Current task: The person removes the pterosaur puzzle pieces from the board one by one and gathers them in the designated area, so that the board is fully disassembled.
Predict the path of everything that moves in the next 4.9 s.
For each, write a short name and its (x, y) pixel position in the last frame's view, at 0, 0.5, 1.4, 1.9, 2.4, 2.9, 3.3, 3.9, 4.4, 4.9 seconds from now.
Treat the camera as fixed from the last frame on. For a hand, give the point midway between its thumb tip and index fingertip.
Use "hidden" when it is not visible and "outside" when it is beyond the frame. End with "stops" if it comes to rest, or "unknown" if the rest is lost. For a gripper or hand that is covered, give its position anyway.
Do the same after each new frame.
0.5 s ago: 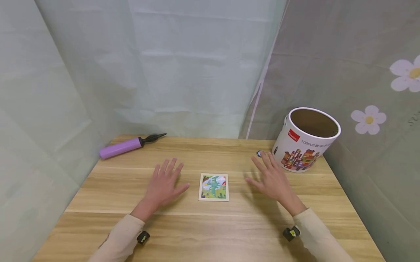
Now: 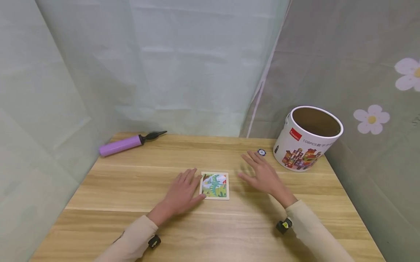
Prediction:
left hand: (196, 186) (214, 198) (218, 202) stops
right hand: (234, 165) (222, 168) (203, 173) stops

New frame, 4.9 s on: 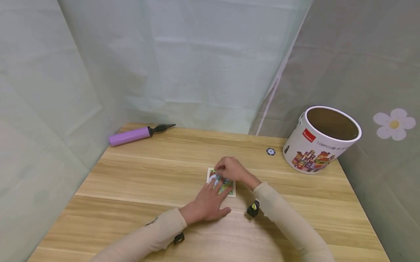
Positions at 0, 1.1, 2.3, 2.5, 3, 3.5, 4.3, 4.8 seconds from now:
brown, green and white corner puzzle piece: (213, 174) (213, 174) (213, 173) (214, 173) (230, 166) (247, 174) (250, 179) (251, 180)
right hand: (208, 172) (204, 172) (203, 172) (204, 170) (223, 162) (240, 169) (241, 173) (238, 170)

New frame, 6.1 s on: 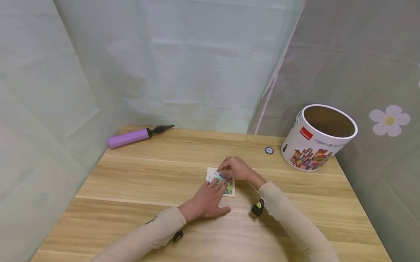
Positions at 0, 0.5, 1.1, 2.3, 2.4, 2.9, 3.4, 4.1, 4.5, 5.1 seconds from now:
green and pale blue edge puzzle piece: (220, 174) (219, 175) (220, 173) (233, 167) (240, 168) (260, 175) (261, 178) stops
right hand: (212, 173) (210, 174) (210, 175) (226, 163) (231, 163) (252, 171) (253, 174) (253, 175) (245, 169) (223, 171)

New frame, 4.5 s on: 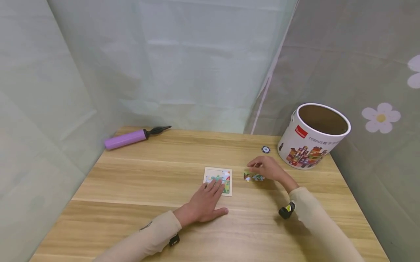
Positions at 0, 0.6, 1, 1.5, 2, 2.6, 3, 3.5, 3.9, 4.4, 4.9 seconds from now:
white corner puzzle piece with red spot: (226, 173) (226, 173) (226, 173) (226, 173) (227, 172) (249, 168) (264, 172) (271, 178) stops
right hand: (242, 168) (221, 171) (216, 176) (216, 177) (220, 170) (241, 164) (256, 167) (264, 173) (262, 174) (258, 170) (235, 168)

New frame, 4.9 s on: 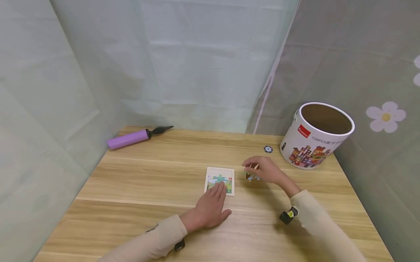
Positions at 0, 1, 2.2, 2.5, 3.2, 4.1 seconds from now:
pale blue and white edge puzzle piece: (212, 180) (212, 180) (213, 179) (212, 178) (223, 172) (252, 187)
right hand: (237, 168) (205, 176) (202, 178) (202, 178) (213, 171) (241, 183)

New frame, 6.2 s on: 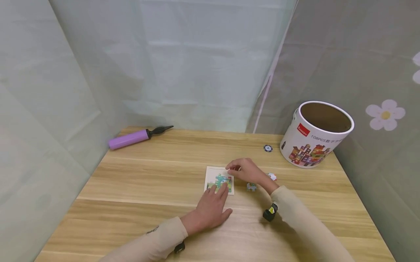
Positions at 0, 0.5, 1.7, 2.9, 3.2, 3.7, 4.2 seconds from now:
teal pterosaur body puzzle piece: (220, 179) (220, 179) (220, 180) (234, 173) (247, 177) (261, 184) (264, 189)
right hand: (220, 171) (212, 175) (211, 177) (227, 167) (240, 172) (256, 178) (257, 184)

